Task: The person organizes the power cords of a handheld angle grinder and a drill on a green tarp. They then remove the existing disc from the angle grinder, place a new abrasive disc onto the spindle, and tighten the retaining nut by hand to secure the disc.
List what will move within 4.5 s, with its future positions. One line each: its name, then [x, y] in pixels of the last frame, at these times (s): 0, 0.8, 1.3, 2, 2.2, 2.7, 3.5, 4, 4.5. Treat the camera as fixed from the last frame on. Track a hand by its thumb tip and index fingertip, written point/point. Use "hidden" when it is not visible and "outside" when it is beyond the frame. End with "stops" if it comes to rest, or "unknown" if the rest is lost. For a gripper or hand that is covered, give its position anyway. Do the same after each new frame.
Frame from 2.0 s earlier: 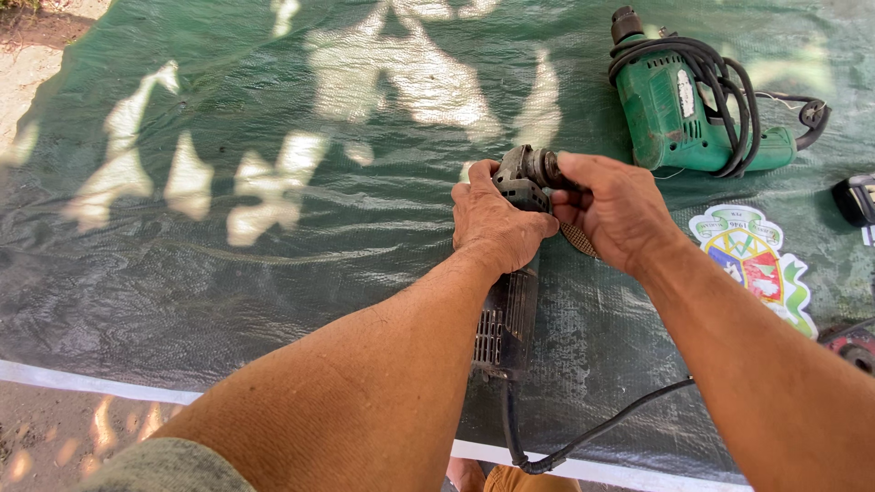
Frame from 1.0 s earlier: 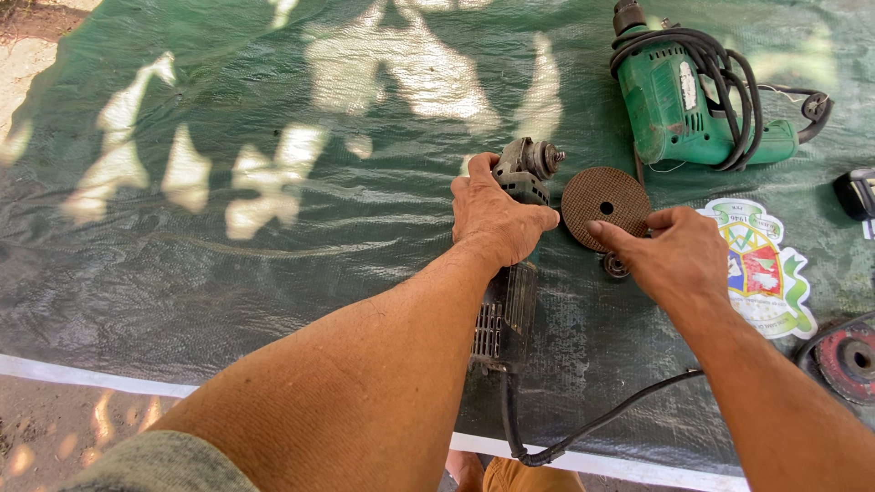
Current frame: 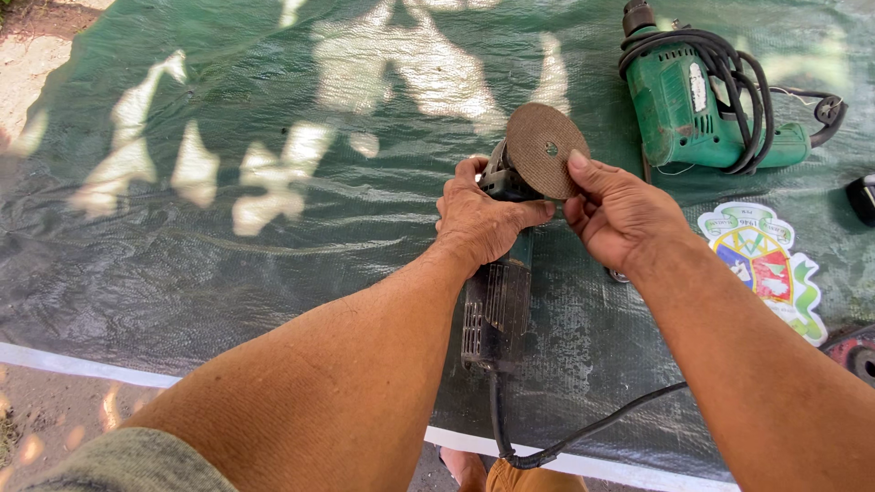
brown abrasive disc: [548, 150] [530, 144] [526, 144] [534, 147] [535, 150] [519, 146] [512, 140] stops
metal retaining nut: [618, 275] [618, 275] [618, 275] [613, 225] [577, 153] [540, 140] [538, 137] stops
right hand: [580, 154]/[575, 158] [554, 153]/[558, 160] [625, 153]/[622, 169] [605, 240]/[618, 230] [568, 168]/[582, 155] [541, 154]/[539, 128] [524, 153]/[547, 128] [526, 158]/[559, 143] [540, 122]/[549, 111]

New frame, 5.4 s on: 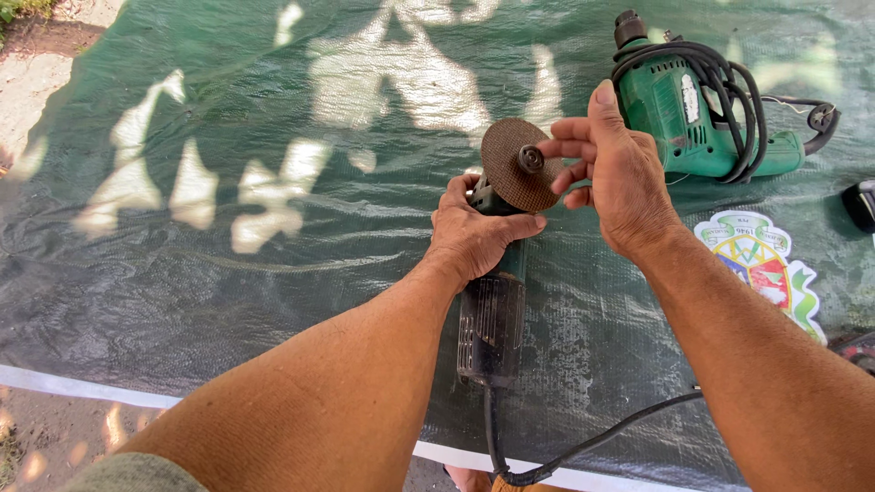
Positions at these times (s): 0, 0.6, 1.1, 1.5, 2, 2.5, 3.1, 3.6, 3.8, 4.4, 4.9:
green drill with wrapped cord: [685, 116] [685, 116] [685, 116] [679, 122] [697, 219] [692, 192] stops
right hand: [614, 91]/[556, 134] [604, 99]/[548, 149] [647, 124]/[757, 58] [634, 154]/[729, 77] [645, 247]/[746, 192] [584, 189]/[596, 168] [499, 187]/[538, 141] [518, 158]/[551, 119] [544, 162]/[558, 129] [547, 162]/[559, 115] [540, 169]/[549, 116]

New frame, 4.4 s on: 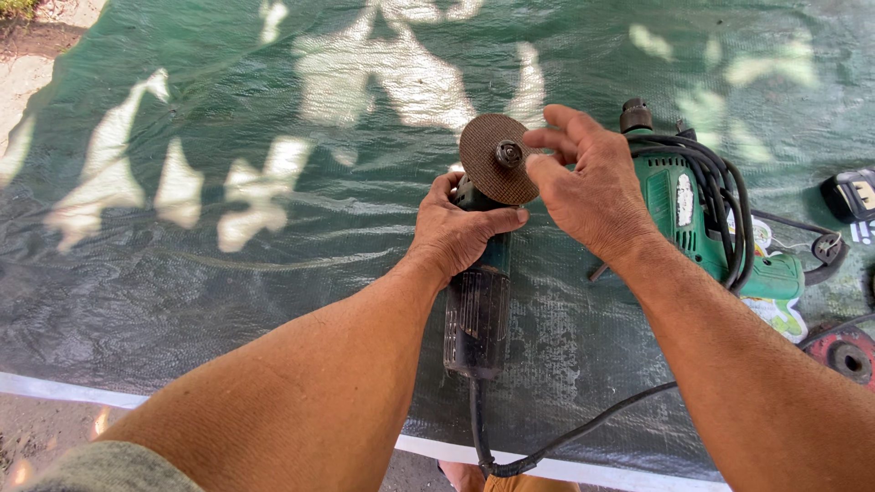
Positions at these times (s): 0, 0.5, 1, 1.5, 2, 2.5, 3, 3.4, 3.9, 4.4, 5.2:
right hand: [537, 160]/[550, 109] [530, 167]/[540, 110] [537, 167]/[535, 133] [504, 167]/[516, 135] [500, 160]/[525, 150] [507, 161]/[516, 136] [508, 159]/[517, 141] [513, 164]/[520, 147] [496, 156]/[532, 171] [501, 160]/[526, 153] [503, 164]/[532, 161]

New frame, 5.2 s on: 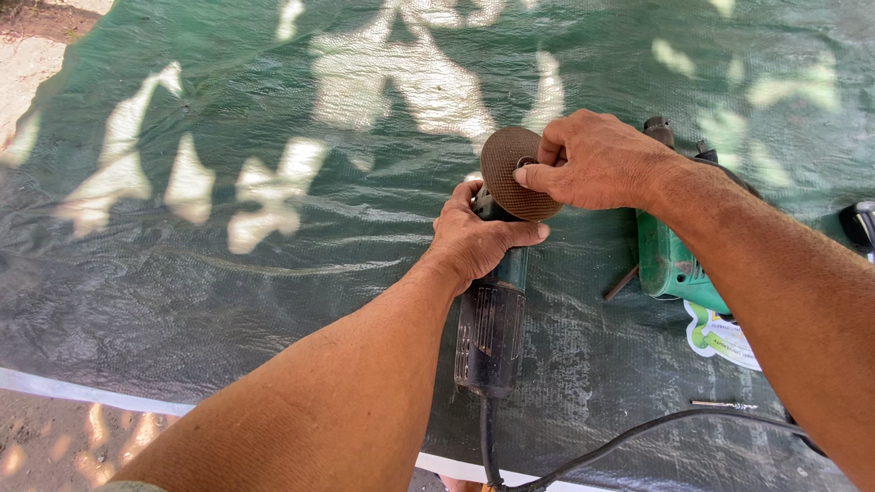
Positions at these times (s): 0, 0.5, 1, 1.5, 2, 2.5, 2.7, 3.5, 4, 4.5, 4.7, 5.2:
angle grinder: [496, 287] [496, 287] [498, 284] [496, 285] [495, 282] [492, 285] [493, 288] [510, 255] [511, 268] [500, 265] [499, 263] [523, 248]
brown abrasive disc: [521, 172] [523, 171] [528, 172] [524, 170] [521, 165] [523, 166] [522, 169] [517, 173] [515, 170] [512, 170] [510, 169] [527, 150]
metal retaining nut: [526, 165] [530, 164] [529, 164] [528, 165] [529, 163] [530, 162] [530, 162] [519, 169] [519, 165] [514, 167] [514, 166] [529, 145]
left hand: [547, 234]/[494, 187] [548, 235]/[488, 189] [547, 233]/[483, 181] [546, 232]/[486, 183] [547, 231]/[475, 178] [546, 231]/[477, 179] [547, 232]/[478, 180] [548, 264]/[478, 259] [552, 274]/[472, 260] [542, 270]/[463, 252] [540, 269]/[464, 252] [566, 253]/[509, 252]
right hand: [522, 176]/[550, 173] [526, 173]/[555, 178] [521, 162]/[561, 132] [486, 189]/[534, 120] [481, 166]/[538, 113] [481, 163]/[534, 128] [476, 159]/[549, 107] [458, 352]/[524, 326] [611, 339]/[614, 329] [762, 324]/[758, 319] [799, 315]/[795, 308] [872, 300]/[862, 298]

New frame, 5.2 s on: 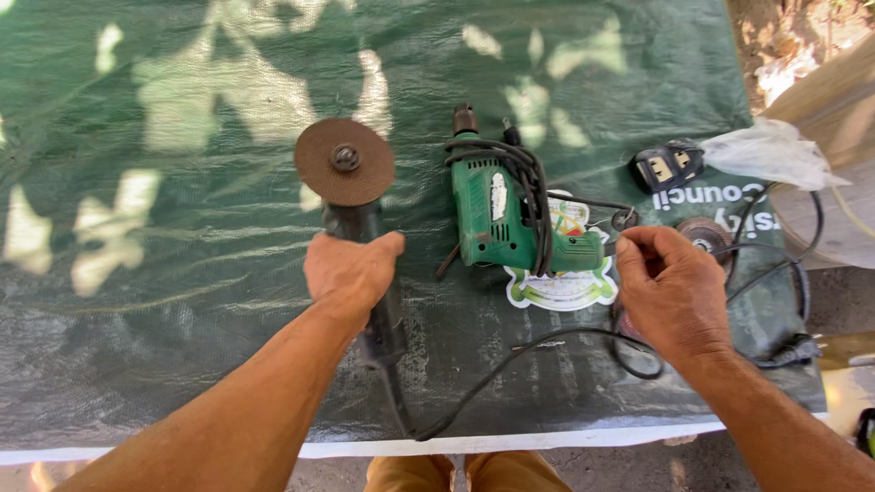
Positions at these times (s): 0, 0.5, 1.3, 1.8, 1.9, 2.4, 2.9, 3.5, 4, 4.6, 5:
angle grinder: [361, 249] [383, 250] [377, 252] [380, 253] [380, 250] stops
brown abrasive disc: [344, 161] [371, 162] [363, 168] stops
metal retaining nut: [346, 157] [371, 157] [364, 163] stops
black power plug with cord: [796, 351] [796, 351] [782, 368] [744, 185] [720, 168] [697, 152] [686, 159] hidden hidden hidden hidden
left hand: [395, 247]/[354, 254] [415, 250]/[363, 255] [414, 253]/[372, 261] [414, 253]/[364, 257] stops
right hand: [621, 247]/[621, 245] [593, 235]/[602, 229] [766, 284]/[772, 289] [745, 179]/[754, 179] [732, 166]/[741, 165] [692, 149]/[698, 143] [685, 160]/[695, 149] [675, 161]/[684, 153] [667, 161]/[673, 151] stops

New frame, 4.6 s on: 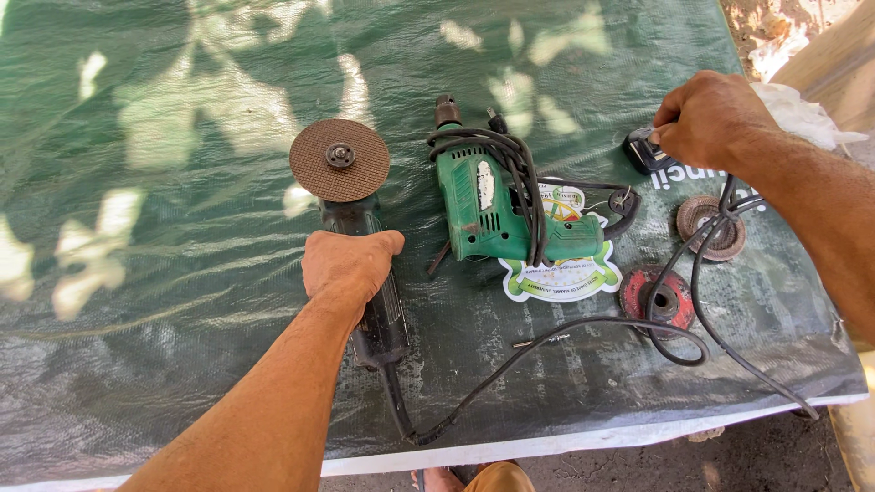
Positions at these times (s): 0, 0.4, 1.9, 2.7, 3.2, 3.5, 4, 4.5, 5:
angle grinder: [361, 243] [363, 246] [397, 243] [473, 207] [467, 208] [468, 215] stops
brown abrasive disc: [339, 160] [341, 163] [377, 154] [474, 118] [465, 116] [465, 129] [433, 129] [435, 133] [442, 133]
metal retaining nut: [340, 156] [342, 159] [377, 148] [474, 114] [466, 111] [464, 124] [432, 124] [435, 128] [441, 128]
green drill with wrapped cord: [487, 200] [487, 200] [519, 146] [538, 86] stops
black extension socket block: [649, 149] [649, 149] [649, 149] [669, 152] [668, 145] [689, 146] stops
left hand: [396, 246]/[357, 258] [398, 244]/[352, 256] [437, 241]/[401, 259] [514, 210]/[457, 215] [509, 207]/[449, 214] [509, 215]/[457, 223] [495, 210]/[467, 224] [498, 213]/[468, 227] [501, 214]/[465, 230]
right hand: [658, 139]/[662, 128] [659, 138]/[661, 128] [556, 212]/[565, 116] [685, 135]/[692, 126] [683, 133]/[683, 127] [692, 140]/[708, 118] [506, 352]/[515, 317] [511, 337]/[514, 312] [511, 341]/[516, 313]

